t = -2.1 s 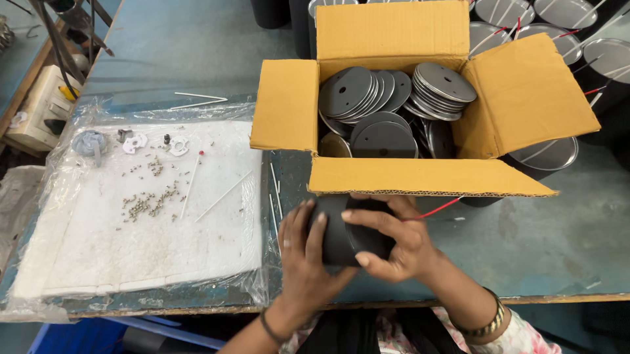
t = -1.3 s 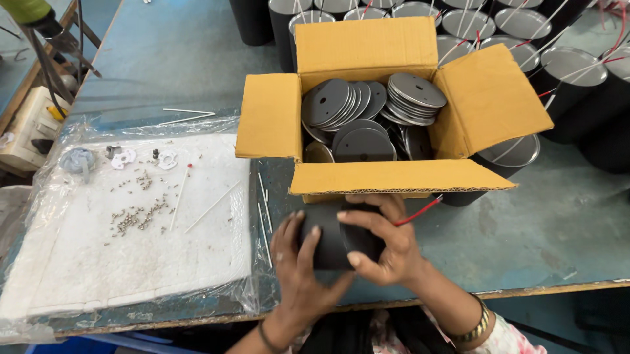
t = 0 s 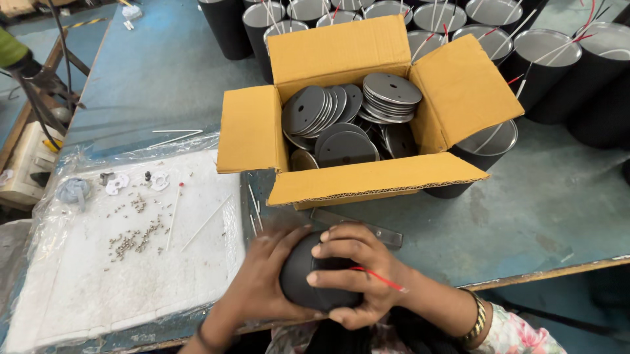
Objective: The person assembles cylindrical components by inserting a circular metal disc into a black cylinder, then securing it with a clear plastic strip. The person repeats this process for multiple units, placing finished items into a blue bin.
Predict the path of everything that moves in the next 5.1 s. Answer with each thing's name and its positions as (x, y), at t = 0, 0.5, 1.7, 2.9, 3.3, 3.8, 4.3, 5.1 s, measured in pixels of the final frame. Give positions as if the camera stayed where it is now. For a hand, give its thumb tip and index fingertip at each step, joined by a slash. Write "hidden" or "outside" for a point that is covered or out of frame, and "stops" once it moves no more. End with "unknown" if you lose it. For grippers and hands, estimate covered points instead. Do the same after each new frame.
black cylinder with red and black wires: (310, 267) (326, 235) (332, 229) (336, 250) (349, 261) (350, 261) (311, 249) (313, 263)
black round metal disc: (335, 273) (349, 238) (360, 230) (369, 251) (390, 263) (402, 266) (322, 252) (335, 265)
clear plastic strip: (359, 228) (359, 228) (359, 228) (359, 228) (359, 228) (359, 228) (359, 228) (391, 239)
left hand: (315, 315)/(303, 232) (333, 269)/(316, 197) (337, 262)/(320, 190) (346, 286)/(330, 213) (359, 292)/(349, 225) (371, 294)/(361, 230) (325, 289)/(290, 216) (334, 304)/(296, 231)
right hand: (334, 312)/(318, 277) (344, 264)/(333, 227) (353, 252)/(345, 214) (366, 283)/(350, 252) (384, 292)/(377, 260) (396, 284)/(394, 258) (392, 273)/(392, 251) (406, 253)/(397, 234)

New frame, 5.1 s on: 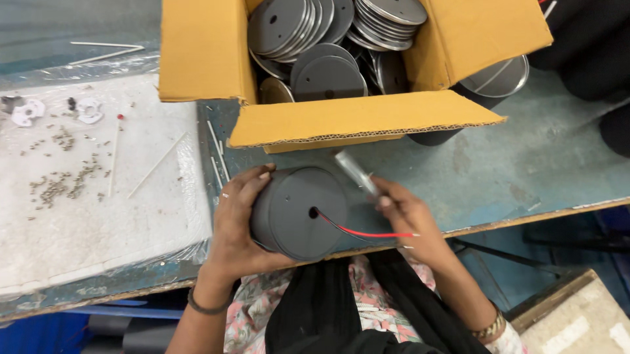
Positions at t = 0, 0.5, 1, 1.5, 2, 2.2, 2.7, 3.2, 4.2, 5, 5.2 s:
black cylinder with red and black wires: (285, 211) (296, 212) (300, 211) (311, 216) (313, 226) (311, 226) (296, 212) (297, 208) (306, 213) (309, 214) (314, 216)
black round metal disc: (309, 213) (330, 216) (337, 215) (348, 221) (365, 235) (366, 236) (333, 214) (319, 211) (344, 220) (362, 219) (371, 217)
clear plastic strip: (369, 187) (399, 190) (344, 189) (346, 201) (377, 226) (377, 235) (344, 223) (323, 216) (350, 236) (357, 196) (373, 201)
left hand: (306, 251)/(266, 177) (319, 251)/(287, 178) (324, 249)/(296, 174) (327, 245)/(309, 182) (342, 255)/(331, 211) (341, 256)/(331, 216) (322, 248)/(291, 184) (322, 242)/(282, 180) (324, 247)/(308, 188) (349, 241)/(321, 195) (350, 241)/(341, 201)
right hand: (381, 200)/(373, 180) (415, 213)/(421, 169) (365, 219)/(358, 178) (354, 230)/(356, 191) (373, 218)/(398, 159) (383, 225)/(400, 176) (349, 226)/(348, 194) (340, 220)/(353, 188) (346, 244)/(358, 215) (359, 211)/(373, 207) (376, 197)/(381, 207)

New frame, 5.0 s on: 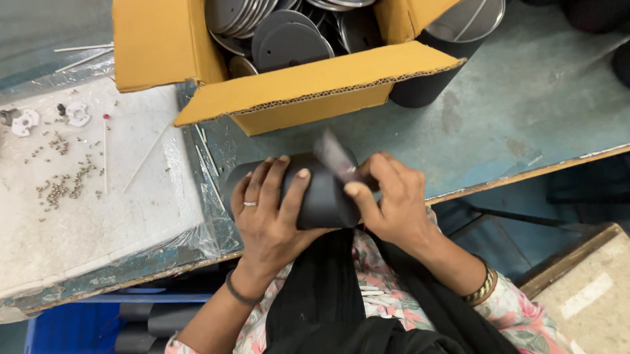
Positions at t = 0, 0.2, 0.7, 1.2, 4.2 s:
black cylinder with red and black wires: (295, 192) (302, 193) (293, 182) (163, 203) hidden
black round metal disc: (349, 192) (360, 189) (330, 176) (126, 190) hidden
clear plastic strip: (346, 169) (368, 173) (408, 152) (361, 123) (360, 121)
left hand: (341, 215)/(304, 171) (343, 215)/(326, 175) (319, 213)/(282, 158) (194, 230)/(129, 209) (227, 186)/(184, 165)
right hand: (346, 184)/(362, 178) (367, 168)/(374, 179) (407, 154)/(415, 155) (378, 154)/(379, 134) outside

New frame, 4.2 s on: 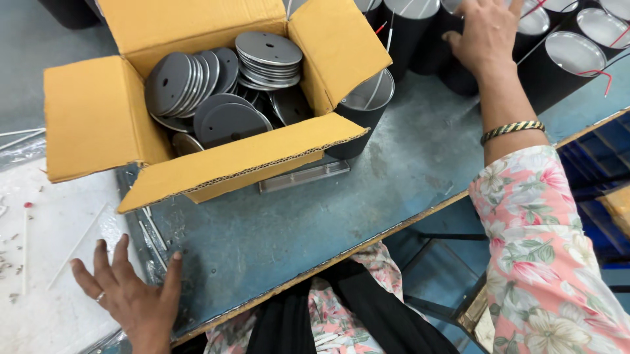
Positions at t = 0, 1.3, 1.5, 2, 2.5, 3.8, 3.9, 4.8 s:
black cylinder with red and black wires: (468, 59) (253, 266) (259, 268) (253, 269) (246, 267) (230, 266) (231, 266) (230, 285)
black round metal disc: (269, 47) (269, 47) (269, 47) (291, 41) (312, 3) (269, 240) (267, 244) (218, 257)
left hand: (176, 258)/(124, 244) (181, 245)/(214, 224) (207, 239)/(227, 213) (254, 273)/(258, 248) (236, 259)/(242, 256) (253, 270)/(254, 273) (254, 272)/(254, 275) (177, 297)/(160, 256)
right hand: (440, 32)/(451, 18) (271, 319)/(253, 308) (311, 291)/(304, 280) (276, 49)/(292, 31) (305, 52)/outside (322, 281)/(285, 215) (323, 288)/(287, 226) (251, 284)/(209, 250)

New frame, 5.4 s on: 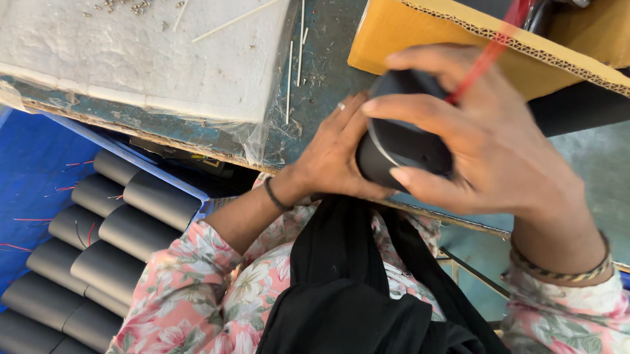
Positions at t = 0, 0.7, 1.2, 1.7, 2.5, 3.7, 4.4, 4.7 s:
black cylinder with red and black wires: (389, 148) (400, 136) (393, 141) (400, 144) (401, 123) (378, 150) (405, 140) (411, 139)
black round metal disc: (413, 126) (454, 143) (448, 151) (456, 153) (454, 135) (436, 158) (477, 140) (476, 141)
left hand: (394, 187)/(388, 96) (381, 175)/(400, 87) (379, 182)/(392, 103) (383, 185)/(393, 108) (372, 158)/(411, 78) (355, 193)/(385, 100) (387, 213)/(398, 128) (383, 184)/(419, 89)
right hand: (402, 177)/(386, 111) (409, 193)/(423, 126) (398, 195)/(416, 136) (403, 185)/(428, 131) (406, 163)/(427, 113) (400, 194)/(405, 139) (449, 160)/(452, 111) (438, 171)/(449, 123)

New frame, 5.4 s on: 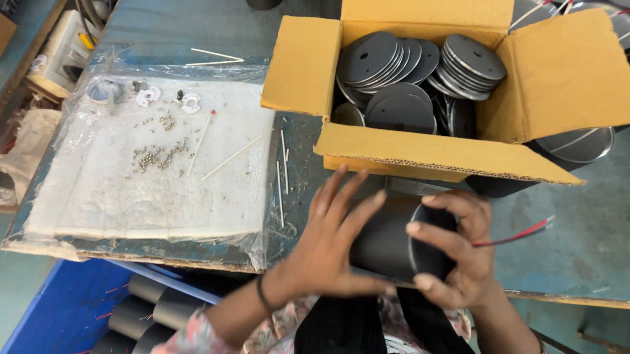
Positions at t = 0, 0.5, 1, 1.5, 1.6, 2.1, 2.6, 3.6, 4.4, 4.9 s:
black cylinder with red and black wires: (386, 236) (388, 219) (392, 218) (390, 217) (388, 220) (400, 216) (410, 209) (413, 220) (425, 225) (439, 231)
black round metal disc: (434, 241) (426, 229) (432, 224) (431, 219) (429, 222) (444, 217) (459, 209) (455, 222) (471, 236) (488, 249)
left hand: (384, 292)/(377, 206) (376, 254)/(404, 171) (387, 257)/(399, 173) (396, 254)/(385, 179) (398, 265)/(382, 190) (391, 250)/(400, 169) (417, 243)/(405, 186) (410, 251)/(409, 174) (408, 257)/(427, 175) (409, 260)/(462, 190)
right hand: (414, 275)/(414, 223) (398, 266)/(400, 224) (407, 258)/(410, 213) (410, 248)/(413, 201) (412, 251)/(413, 205) (420, 249)/(425, 200) (446, 243)/(447, 189) (441, 254)/(442, 203) (446, 271)/(450, 221) (467, 296)/(465, 274)

